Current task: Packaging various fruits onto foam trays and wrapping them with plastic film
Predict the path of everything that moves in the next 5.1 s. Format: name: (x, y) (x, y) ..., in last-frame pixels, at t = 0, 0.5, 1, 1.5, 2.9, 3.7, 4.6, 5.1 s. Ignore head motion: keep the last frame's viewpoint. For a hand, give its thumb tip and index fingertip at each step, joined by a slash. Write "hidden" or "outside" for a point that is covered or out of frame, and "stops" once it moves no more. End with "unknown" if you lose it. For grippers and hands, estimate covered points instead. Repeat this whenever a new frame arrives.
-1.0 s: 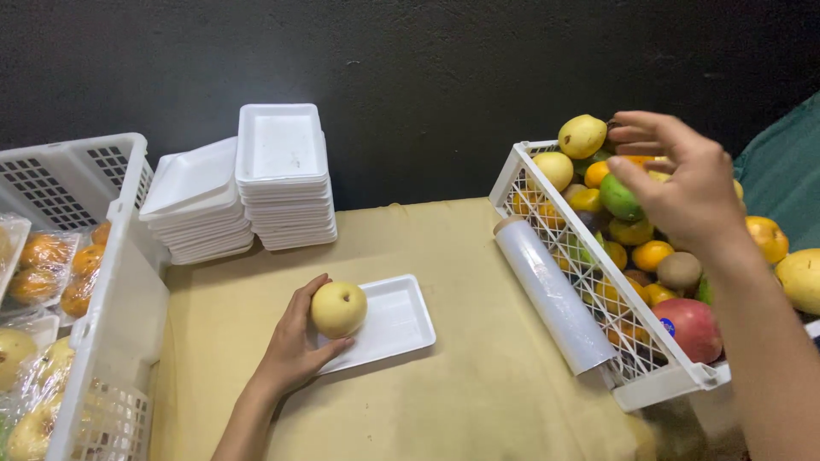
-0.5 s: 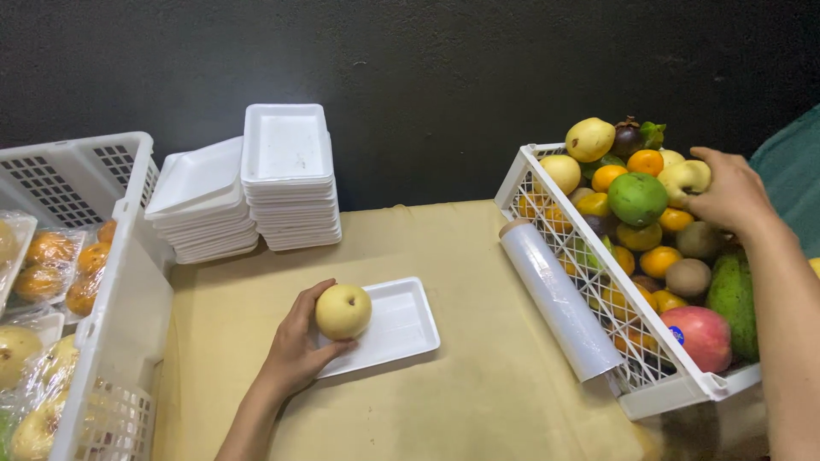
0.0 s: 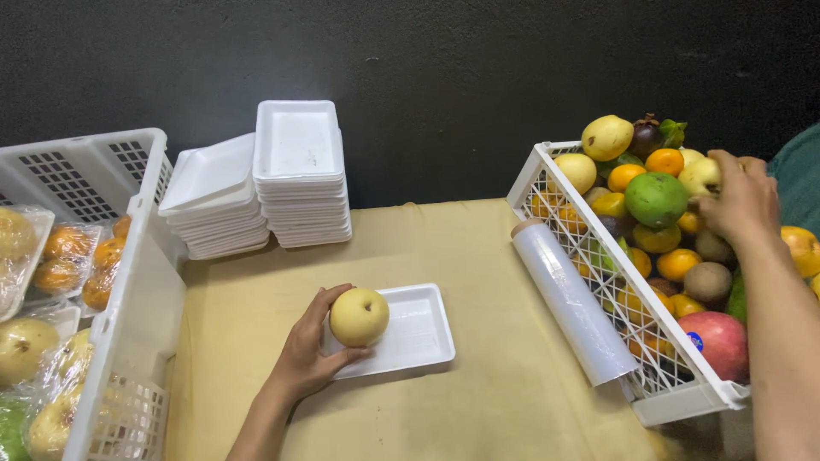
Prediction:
round yellow pear: (359, 316) (357, 321) (365, 348) hidden hidden (369, 332) (350, 337) (350, 337)
yellow pear with dark stem: (702, 181) (710, 108) (582, 173) (450, 278) (411, 324) (409, 325) (401, 332) (395, 338)
roll of plastic film: (573, 302) (573, 302) (573, 302) (573, 302) (573, 302) (542, 311) (498, 274) (499, 273)
left hand: (370, 352)/(353, 292) (367, 357)/(348, 286) (454, 263)/(435, 192) (455, 303)/(440, 234) (400, 354)/(401, 293) (402, 353)/(403, 287) (465, 299)/(463, 293) (445, 300)/(450, 306)
right hand: (694, 201)/(713, 152) (740, 109)/(743, 84) (620, 135)/(587, 144) (442, 268)/(449, 234) (433, 315)/(434, 264) (534, 299)/(549, 269) (511, 287)/(536, 230) (501, 291)/(540, 233)

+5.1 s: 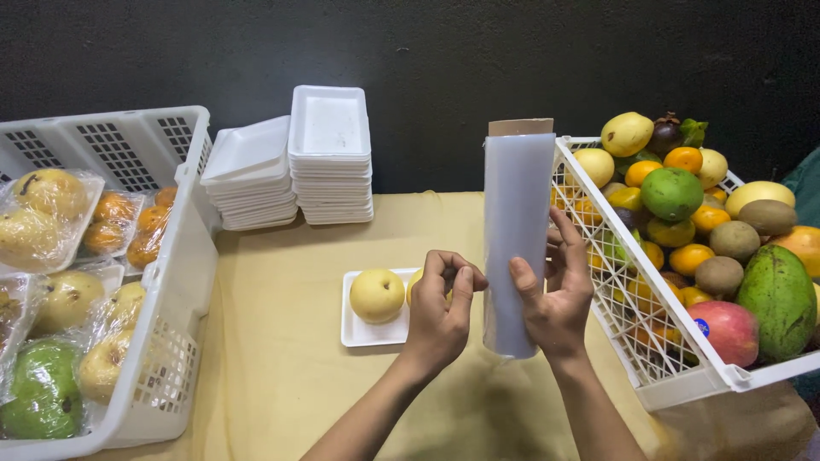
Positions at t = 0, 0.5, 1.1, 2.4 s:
roll of plastic film: (518, 239) (501, 245) (503, 249) (499, 269)
left hand: (465, 267)/(469, 273) (481, 268)/(481, 276) (467, 277)/(463, 282) (356, 246)/(354, 260)
right hand: (517, 261)/(557, 210) (498, 264)/(545, 212) (512, 245)/(521, 204) (505, 273)/(479, 256)

